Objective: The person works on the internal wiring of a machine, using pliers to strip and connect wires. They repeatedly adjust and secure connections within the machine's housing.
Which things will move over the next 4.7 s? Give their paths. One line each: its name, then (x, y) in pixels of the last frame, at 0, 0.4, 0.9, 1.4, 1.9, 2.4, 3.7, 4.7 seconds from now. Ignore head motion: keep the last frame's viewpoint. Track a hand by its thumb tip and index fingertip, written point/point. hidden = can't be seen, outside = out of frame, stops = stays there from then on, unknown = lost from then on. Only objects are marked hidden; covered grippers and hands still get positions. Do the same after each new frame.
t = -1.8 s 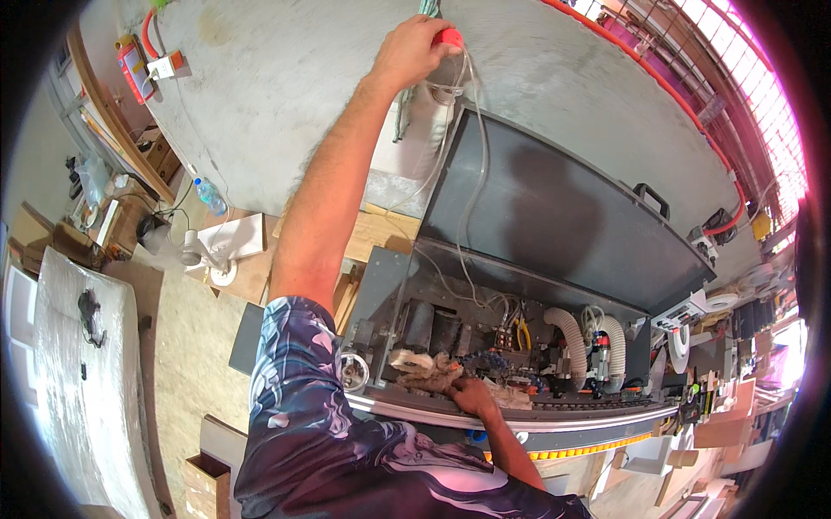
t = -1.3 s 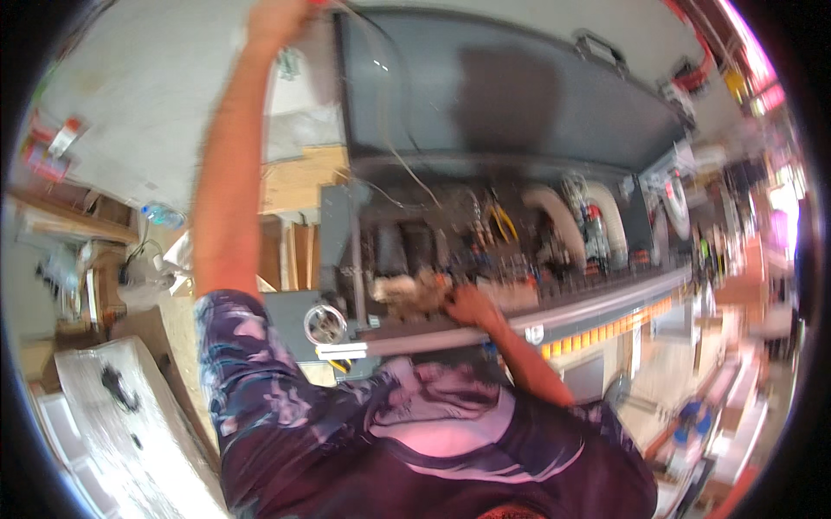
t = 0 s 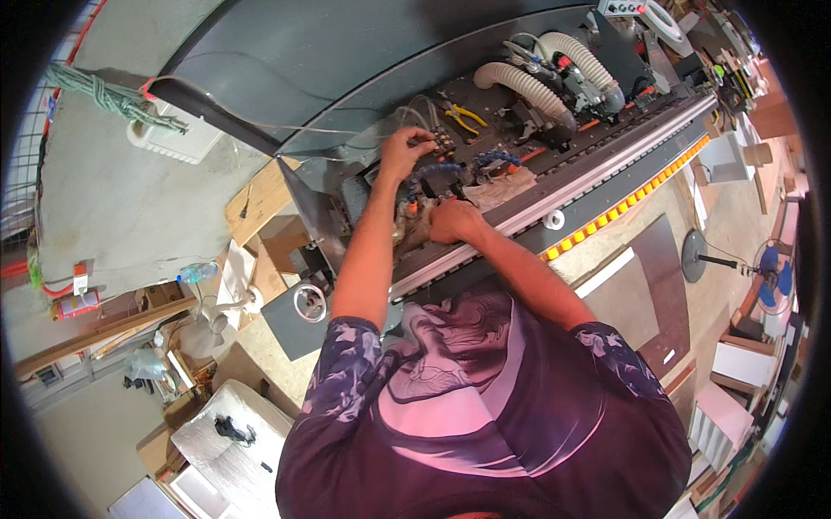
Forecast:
left hand: (432, 145)/(427, 138) (434, 146)/(430, 143) (434, 144)/(431, 140) (433, 143)/(432, 139) (434, 143)/(433, 137) (433, 141)/(431, 139) (430, 141)/(411, 140) (422, 138)/(404, 146)
right hand: (437, 229)/(442, 223) (439, 230)/(443, 223) (440, 231)/(444, 225) (439, 230)/(445, 223) (439, 227)/(444, 222) (437, 228)/(440, 223) (444, 228)/(450, 220) (437, 198)/(445, 198)

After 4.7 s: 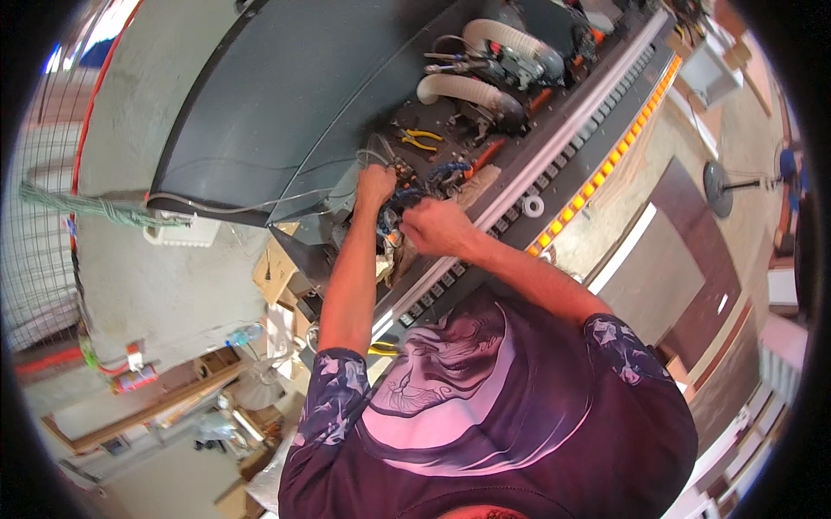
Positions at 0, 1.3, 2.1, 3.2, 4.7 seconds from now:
yellow and black thick-handled pliers: (382, 349) (382, 349) (317, 394) (409, 155) (406, 151)
left hand: (393, 168)/(382, 179) (284, 359)/(285, 357) (342, 391)/(335, 391) (407, 172)/(409, 160) (412, 174)/(414, 155)
right hand: (407, 222)/(416, 219) (416, 146)/(422, 143) (392, 366)/(386, 353) (417, 150)/(417, 152) (399, 152)/(416, 149)

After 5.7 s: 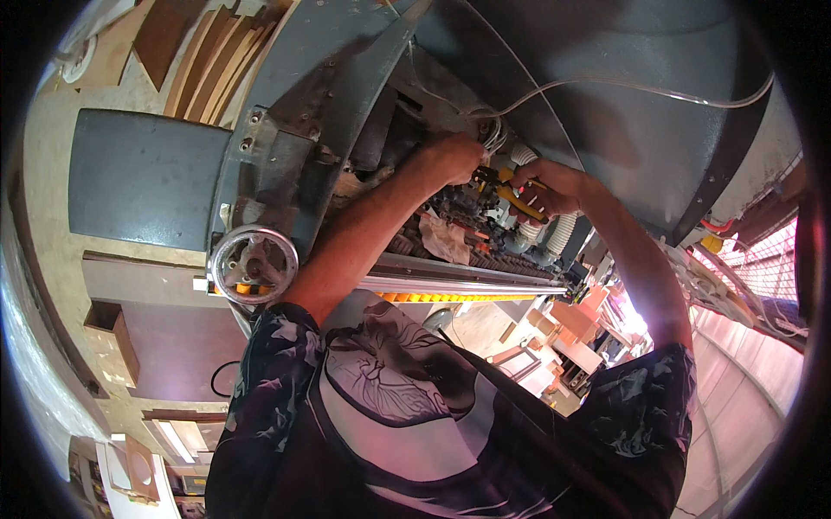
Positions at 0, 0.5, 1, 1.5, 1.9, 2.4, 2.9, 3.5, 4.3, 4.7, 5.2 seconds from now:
yellow and black thick-handled pliers: (509, 188) (504, 185) (521, 172) (484, 145) stops
left hand: (458, 169)/(477, 160) (459, 168)/(476, 162) (460, 166)/(473, 161) (450, 163)/(467, 158) (451, 165)/(469, 158) (450, 162)/(470, 155) (466, 162)/(473, 155) (467, 158)/(464, 148) (439, 146)/(463, 141) (446, 140)/(467, 136) (451, 146)/(465, 144)
right hand: (514, 183)/(507, 199) (514, 197)/(513, 202) (532, 199)/(534, 186) (471, 154)/(503, 142) (489, 167)/(492, 161) (491, 175)/(492, 172) (433, 252)/(436, 250) stops

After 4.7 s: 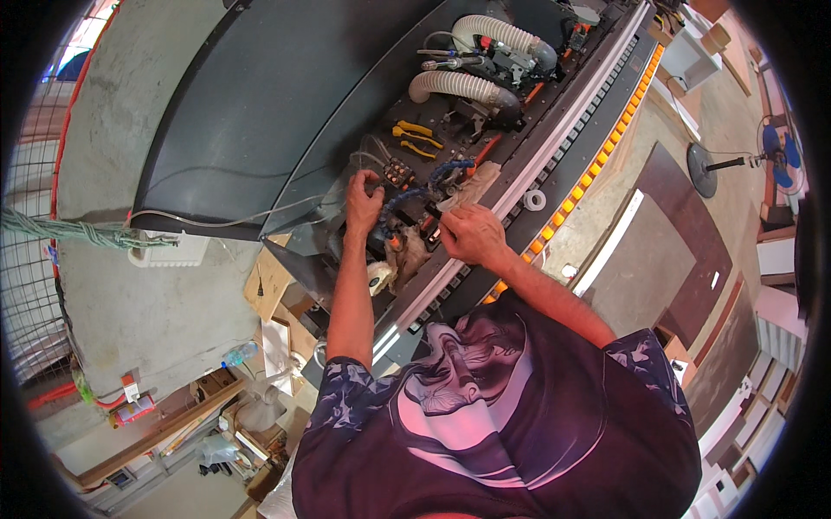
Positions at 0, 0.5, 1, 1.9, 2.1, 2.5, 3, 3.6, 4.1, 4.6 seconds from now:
left hand: (381, 188)/(379, 169) (385, 185)/(386, 171) (386, 185)/(384, 173) (398, 162)/(386, 164) (395, 161)/(387, 163) (397, 162)/(392, 165) (397, 162)/(390, 165) (400, 166)/(393, 165) (394, 149)/(382, 158) (392, 152)/(383, 159)

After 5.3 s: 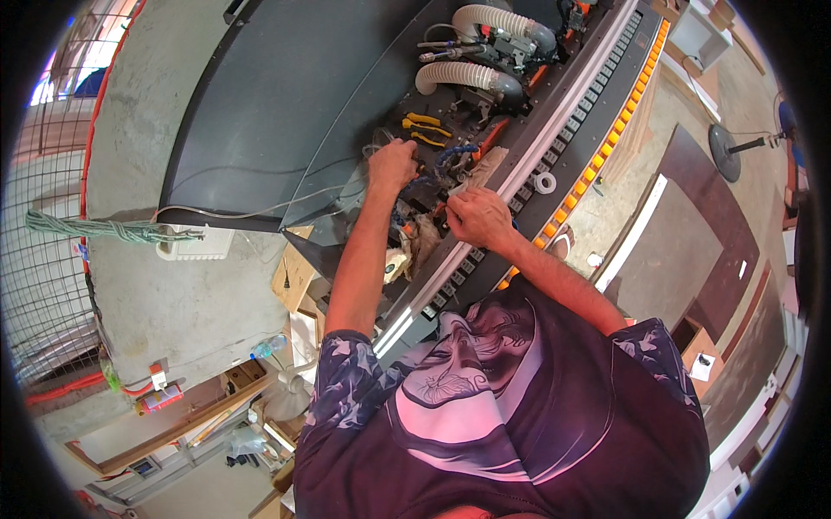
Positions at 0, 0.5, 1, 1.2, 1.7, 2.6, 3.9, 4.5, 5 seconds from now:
left hand: (416, 163)/(409, 156) (416, 161)/(408, 156) (379, 171)/(378, 174) (376, 184)/(381, 184) (386, 173)/(392, 173) (390, 243)/(393, 234) (425, 247)/(416, 233) (425, 246)/(413, 233) (417, 244)/(408, 235)
right hand: (453, 213)/(456, 210) (454, 214)/(456, 211) (452, 215)/(459, 208) (442, 234)/(452, 229) (448, 242)/(451, 238) (442, 244)/(448, 236) stops

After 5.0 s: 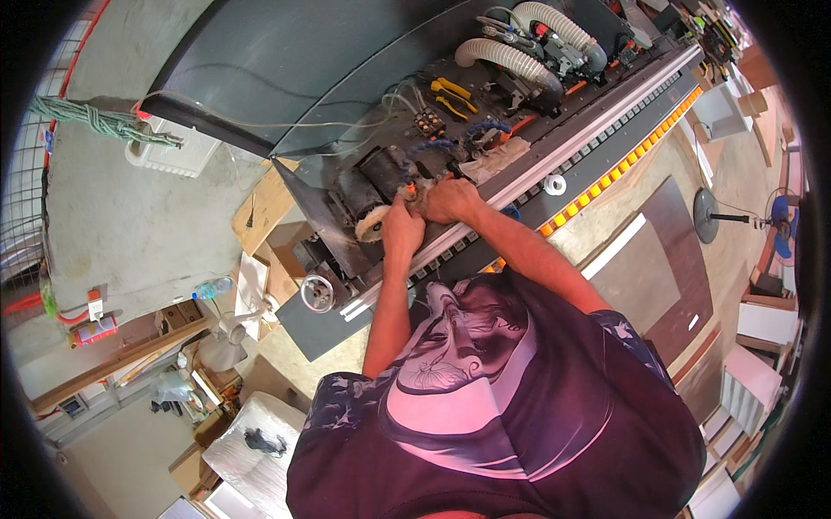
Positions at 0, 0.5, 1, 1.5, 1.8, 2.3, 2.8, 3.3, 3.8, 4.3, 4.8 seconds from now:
left hand: (413, 207)/(403, 196) (425, 89)/(435, 95) (413, 75)/(435, 87) (421, 85)/(428, 99) (427, 96)/(426, 109) (438, 99)/(430, 112) (431, 97)/(429, 114) (430, 94)/(421, 107) (435, 100)/(422, 107) (422, 109)/(422, 120) (437, 118)/(435, 121)
right hand: (433, 209)/(439, 204) (437, 208)/(440, 205) (436, 211)/(439, 208) (435, 212)/(438, 207) (435, 211)/(438, 207) (435, 211)/(436, 207) (436, 212)/(436, 207) (434, 212)/(435, 208) (435, 212)/(436, 207) (438, 212)/(442, 208) (443, 223)/(449, 219)

